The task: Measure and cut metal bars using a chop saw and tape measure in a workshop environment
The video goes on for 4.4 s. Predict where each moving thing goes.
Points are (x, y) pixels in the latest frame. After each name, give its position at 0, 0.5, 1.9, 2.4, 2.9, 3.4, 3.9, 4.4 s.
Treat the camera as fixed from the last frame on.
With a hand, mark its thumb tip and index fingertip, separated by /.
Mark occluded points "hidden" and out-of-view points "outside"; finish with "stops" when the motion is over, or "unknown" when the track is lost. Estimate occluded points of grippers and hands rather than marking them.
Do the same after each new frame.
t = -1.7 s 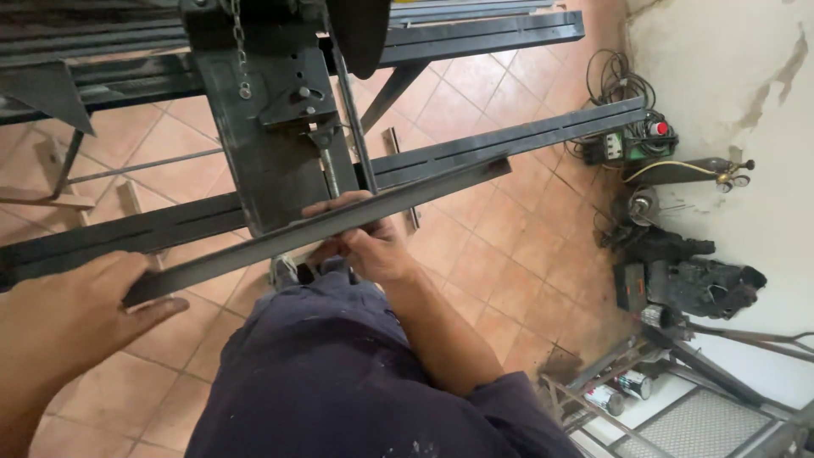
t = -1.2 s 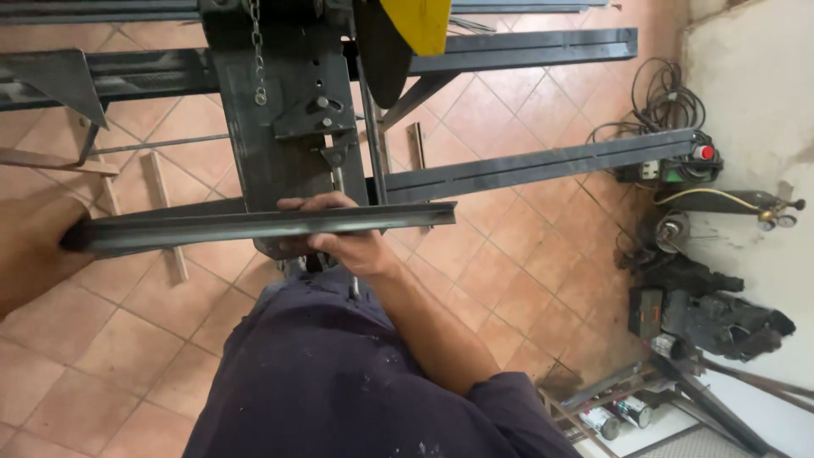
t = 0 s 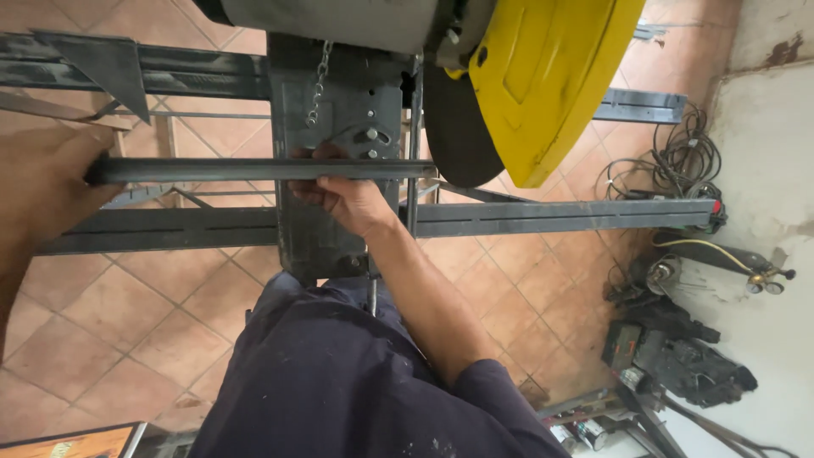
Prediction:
dark steel angle bar: (146, 169) (142, 204) (359, 373) (521, 277) (600, 228) (609, 207) stops
left hand: (120, 183)/(107, 151) (145, 227)/(104, 208) (293, 332)/(294, 305) (460, 262)/(448, 242) (511, 223)/(513, 215) (522, 204)/(525, 195) (523, 201)/(528, 191) (521, 198)/(525, 188)
right hand: (318, 179)/(316, 157) (331, 211)/(330, 199) (378, 374)/(386, 357) (525, 279)/(530, 269) (573, 233)/(610, 227) (579, 212)/(618, 205) (579, 208)/(616, 201) (579, 205)/(615, 199)

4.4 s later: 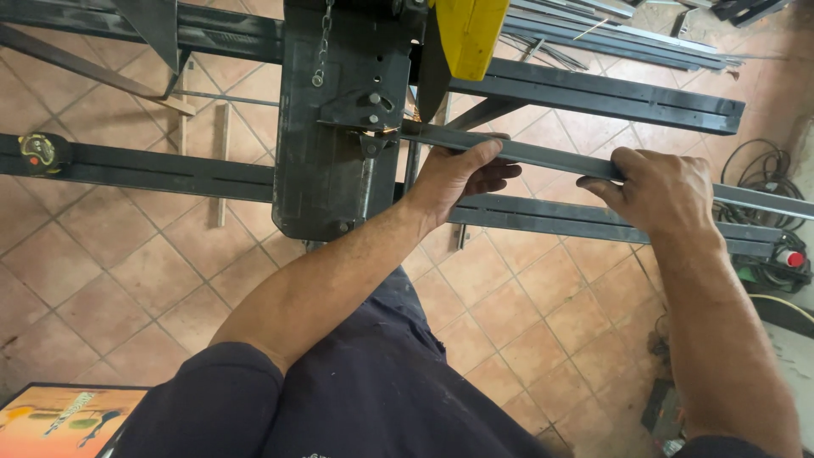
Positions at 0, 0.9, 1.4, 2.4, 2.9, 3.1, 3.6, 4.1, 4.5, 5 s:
dark steel angle bar: (608, 170) (609, 170) (516, 267) outside (524, 440) (466, 434) (332, 302) (233, 131) (243, 116) (241, 112)
saw vise screw with crank handle: (365, 204) (365, 204) (365, 204) (365, 204) (365, 204) (365, 204) (365, 204) (342, 290) (349, 286) (342, 292)
left hand: (498, 144)/(508, 140) (497, 144)/(509, 141) (435, 232)/(433, 218) outside/(415, 421) (400, 395)/(421, 360) (416, 409)/(422, 387) (290, 310)/(299, 272) (237, 136)/(219, 127) (246, 122)/(222, 111) (246, 121)/(214, 104)
right hand: (582, 182)/(626, 183) (582, 183)/(626, 182) (525, 279)/(532, 275) unknown

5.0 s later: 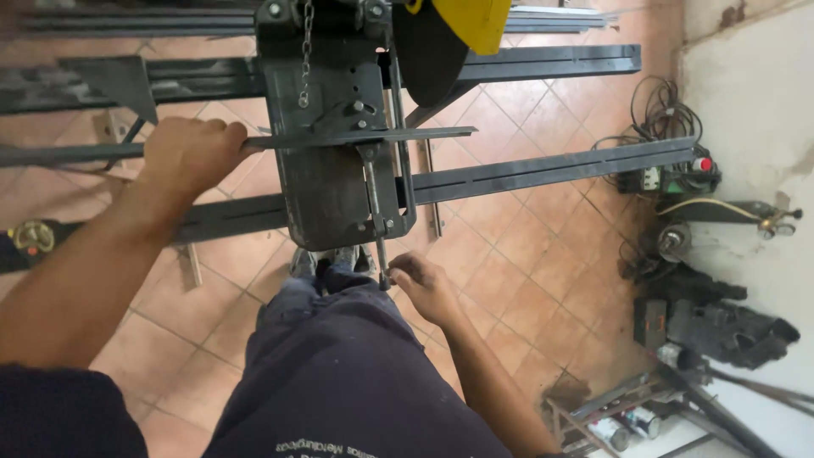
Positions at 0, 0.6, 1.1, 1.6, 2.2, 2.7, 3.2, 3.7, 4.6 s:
dark steel angle bar: (252, 142) (249, 149) (237, 156) (223, 158) (242, 149) (255, 148) (235, 161) (213, 159) (165, 167)
left hand: (259, 150)/(225, 142) (243, 144)/(216, 152) (262, 146)/(232, 179) (259, 148)/(229, 170) (263, 160)/(224, 170) (260, 147)/(227, 172) (252, 173)/(220, 168) (228, 169)/(194, 167) (265, 159)/(236, 163)
right hand: (394, 271)/(390, 269) (394, 291)/(389, 290) (388, 260)/(384, 251) (377, 178)/(390, 182) (388, 276)/(391, 267) (381, 298)/(389, 301) (377, 302)/(390, 303) (389, 177)/(391, 140) (396, 194)/(397, 170)

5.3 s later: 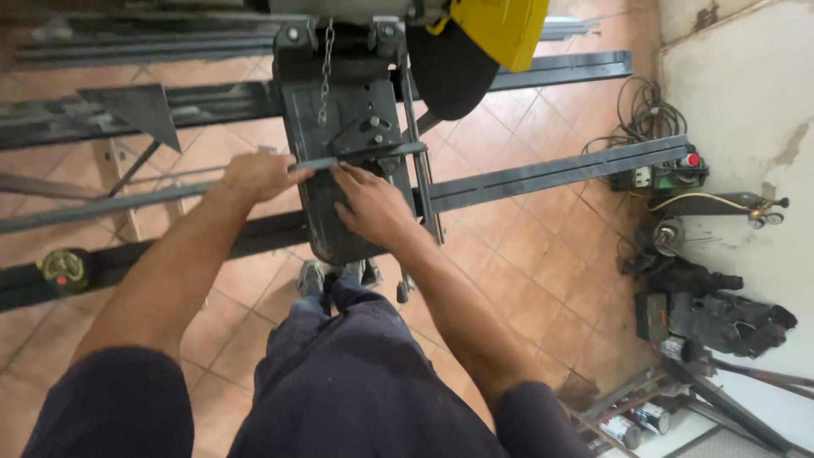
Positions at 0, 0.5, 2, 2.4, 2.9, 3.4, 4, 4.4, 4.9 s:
chop saw head with yellow guard: (486, 32) (475, 23) (453, 164) (450, 162) (442, 162) (440, 154) (445, 154) (440, 158) (439, 159)
right hand: (339, 208)/(332, 168) (504, 52)/(505, 38) (448, 205)/(474, 157) (446, 211)/(470, 165) (427, 214)/(445, 169) (429, 216)/(445, 175) (437, 213)/(454, 171) (430, 221)/(446, 180) (434, 221)/(449, 184)

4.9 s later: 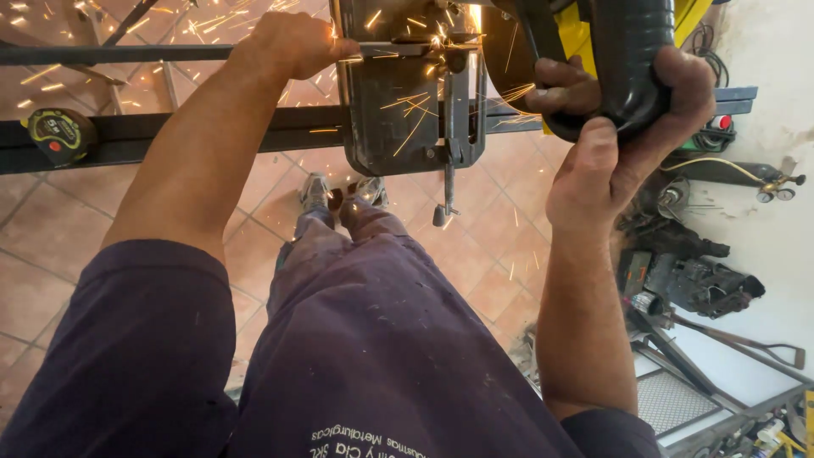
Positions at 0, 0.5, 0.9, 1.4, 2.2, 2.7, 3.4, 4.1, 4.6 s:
chop saw head with yellow guard: (579, 45) (576, 45) (572, 48) (572, 50) (569, 54) (568, 57) (565, 62) (563, 47) (563, 53)
left hand: (359, 44)/(317, 56) (357, 44)/(330, 53) (356, 44)/(325, 54) (357, 46)/(324, 53) (358, 47)/(331, 53) (356, 47)/(330, 55) (356, 47)/(322, 55) (355, 45)/(336, 49) (358, 46)/(337, 45)
right hand: (600, 119)/(661, 62) (596, 126)/(654, 68) (593, 131)/(650, 74) (586, 136)/(645, 84) (579, 139)/(636, 94) (578, 146)/(634, 99) (574, 150)/(629, 106) (569, 155)/(615, 109) (567, 159)/(615, 115)

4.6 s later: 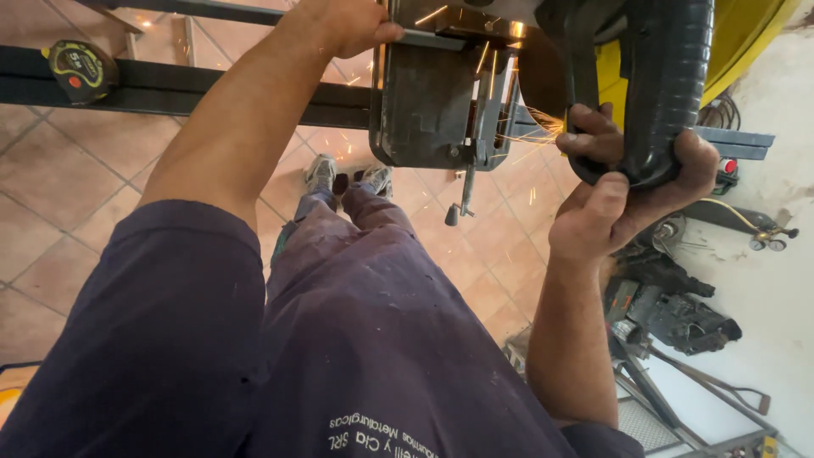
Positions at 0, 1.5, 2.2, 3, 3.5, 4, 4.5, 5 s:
dark steel angle bar: (265, 15) (251, 10) (243, 80) outside (312, 124) (304, 31) (321, 28) (242, 22)
chop saw head with yellow guard: (610, 70) hidden outside outside stops
left hand: (399, 31)/(377, 26) (400, 28)/(373, 25) (381, 115)/(365, 85) unknown

